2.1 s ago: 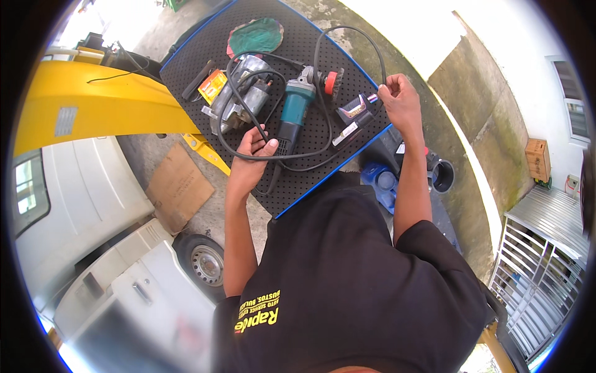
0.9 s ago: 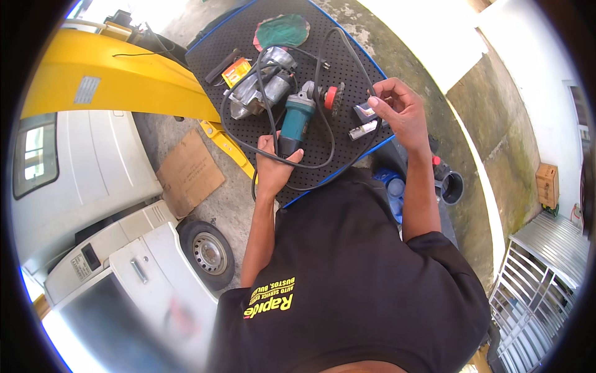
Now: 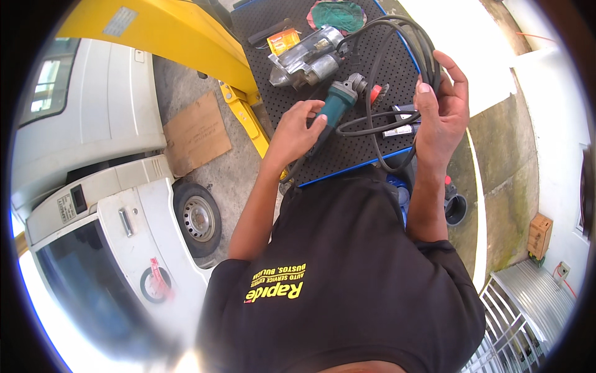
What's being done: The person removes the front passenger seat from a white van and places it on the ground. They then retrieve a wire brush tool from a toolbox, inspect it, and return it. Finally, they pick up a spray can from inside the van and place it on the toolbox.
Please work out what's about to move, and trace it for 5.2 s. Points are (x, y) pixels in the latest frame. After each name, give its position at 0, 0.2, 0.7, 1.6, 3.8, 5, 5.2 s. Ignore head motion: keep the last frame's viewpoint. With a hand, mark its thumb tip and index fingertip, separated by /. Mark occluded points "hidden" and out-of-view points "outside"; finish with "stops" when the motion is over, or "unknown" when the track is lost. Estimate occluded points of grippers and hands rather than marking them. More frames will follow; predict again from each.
teal angle grinder with wire brush and cord: (333, 108) (335, 103) (329, 142) (207, 131) (210, 108) (120, 100) (124, 87)
left hand: (321, 118)/(317, 101) (338, 122)/(322, 95) (332, 156)/(325, 123) (199, 137)/(218, 104) (225, 102)/(211, 87) (65, 143)/(93, 75) (74, 130)/(101, 76)
right hand: (414, 84)/(430, 54) (418, 86)/(439, 50) (446, 91)/(452, 77) (451, 103)/(460, 91) unknown

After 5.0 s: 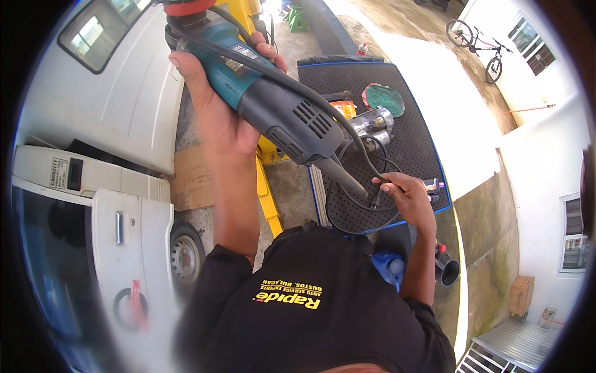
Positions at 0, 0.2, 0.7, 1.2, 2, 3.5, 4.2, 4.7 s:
teal angle grinder with wire brush and cord: (244, 82) (250, 74) (274, 126) (328, 154) (271, 125) (266, 369) outside outside
left hand: (170, 67)/(242, 35) (200, 63)/(231, 45) (192, 119)/(267, 75) (282, 133)/(318, 118) (219, 130)/(257, 108) outside/(253, 356) outside outside
right hand: (382, 188)/(381, 183) (375, 212)/(373, 209) (359, 159)/(357, 157) (427, 66)/(431, 68) (300, 219)/(295, 194) (288, 372)/(256, 365) outside outside

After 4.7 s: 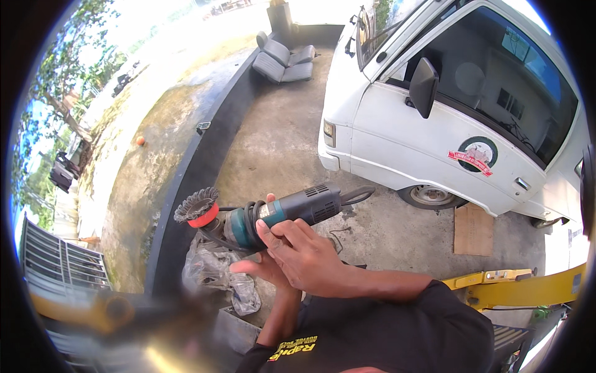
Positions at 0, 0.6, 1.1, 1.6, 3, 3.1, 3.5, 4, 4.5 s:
teal angle grinder with wire brush and cord: (265, 218) (241, 133) (220, 125) (228, 150) (202, 116) (204, 122) (235, 143) (228, 135) (192, 127)
left hand: (229, 268)/(250, 210) (193, 154)/(230, 117) (192, 127)/(222, 107) (187, 133)/(227, 120) (175, 131)/(200, 104) (176, 134)/(205, 104) (211, 133)/(237, 121) (229, 139)/(228, 126) (176, 139)/(194, 119)
right hand: (277, 257)/(259, 224) (249, 177)/(227, 144) (241, 160)/(231, 143) (289, 159)/(292, 163) (222, 157)/(216, 145) (230, 155)/(226, 143) (266, 142)/(269, 137) (241, 121)/(249, 116) (213, 158)/(202, 131)

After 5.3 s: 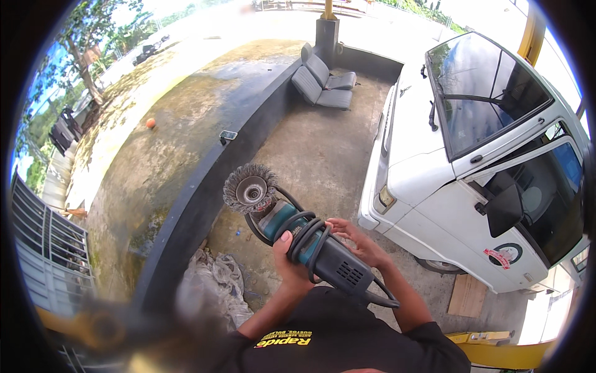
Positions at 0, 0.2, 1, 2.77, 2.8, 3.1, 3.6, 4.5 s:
teal angle grinder with wire brush and cord: (303, 241) (296, 234) (302, 239) (297, 239) (296, 238) (285, 228) (271, 216) (260, 220)
left hand: (276, 230)/(311, 219) (269, 227)/(304, 213) (293, 235)/(303, 220) (281, 235)/(298, 218) (282, 235)/(296, 217) (277, 231)/(283, 209) (240, 219)/(268, 185) (236, 228)/(248, 201)
right hand: (338, 248)/(332, 227) (324, 293)/(310, 281) (356, 219)/(364, 214) (346, 227)/(353, 221) (343, 229)/(350, 223) (321, 249)/(325, 223) (326, 252)/(325, 241) (325, 241)/(327, 215)

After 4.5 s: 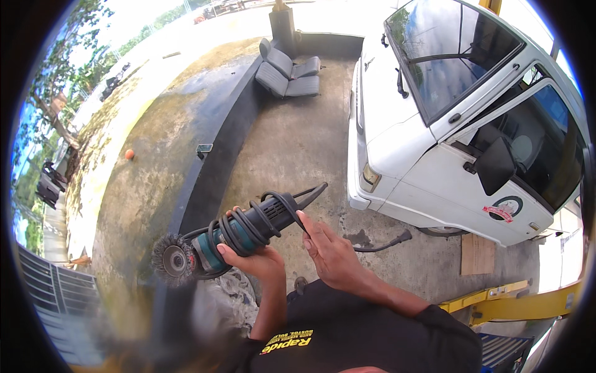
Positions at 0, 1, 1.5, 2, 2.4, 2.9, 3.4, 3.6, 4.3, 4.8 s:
teal angle grinder with wire brush and cord: (237, 233) (284, 244) (291, 235) (360, 272) (438, 303) (478, 336) (503, 339) (495, 341) (471, 337) (470, 345)
left hand: (217, 245)/(225, 215) (271, 241)/(277, 220) (290, 236)/(280, 227) (337, 300)/(355, 247) (433, 320)/(437, 294) (481, 335)/(478, 328) (510, 331)/(504, 331) (508, 308)/(510, 303) (506, 217)/(512, 208) (472, 352)/(462, 352)
right hand: (306, 240)/(302, 213) (335, 228)/(340, 219) (307, 262)/(330, 228) (356, 295)/(391, 280) (418, 326)/(443, 316) (467, 335)/(475, 342) (504, 336)/(499, 335) (497, 340)/(490, 336) (473, 338)/(468, 333) (474, 347)/(466, 339)

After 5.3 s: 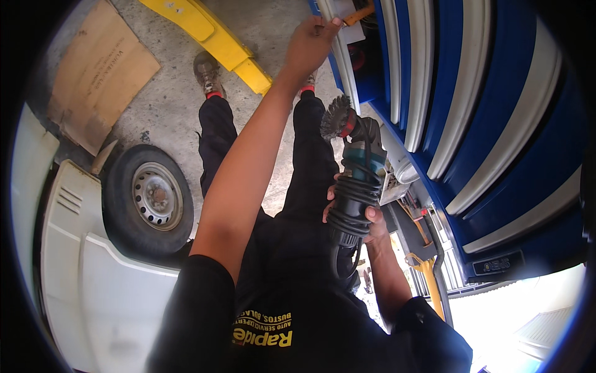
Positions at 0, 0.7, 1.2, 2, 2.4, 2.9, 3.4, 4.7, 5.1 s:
teal angle grinder with wire brush and cord: (358, 182) (315, 140) (324, 153) (327, 115) (313, 91) (302, 87) (302, 87) hidden hidden
blue tool cabinet drawer: (346, 51) (259, 78) (252, 93) (252, 93) (252, 93) (252, 93) (264, 27) hidden hidden
coiled beige cable with work lamp: hidden (306, 43) (292, 40) (319, 35) (326, 34) (292, 28) (292, 28) hidden hidden
left hand: (342, 22)/(332, 28) (198, 85)/(203, 86) (303, 67)/(344, 53) (307, 51)/(331, 5) (309, 51)/(334, 5) (220, 90)/(202, 73) (231, 79)/(224, 68) (141, 254)/(148, 212) (148, 230)/(146, 213)
right hand: (372, 214)/(337, 174) (336, 147)/(297, 138) (346, 173)/(306, 138) (333, 130)/(315, 102) (299, 92)/(312, 80) (303, 100)/(328, 96) (285, 139)/(290, 126) unknown

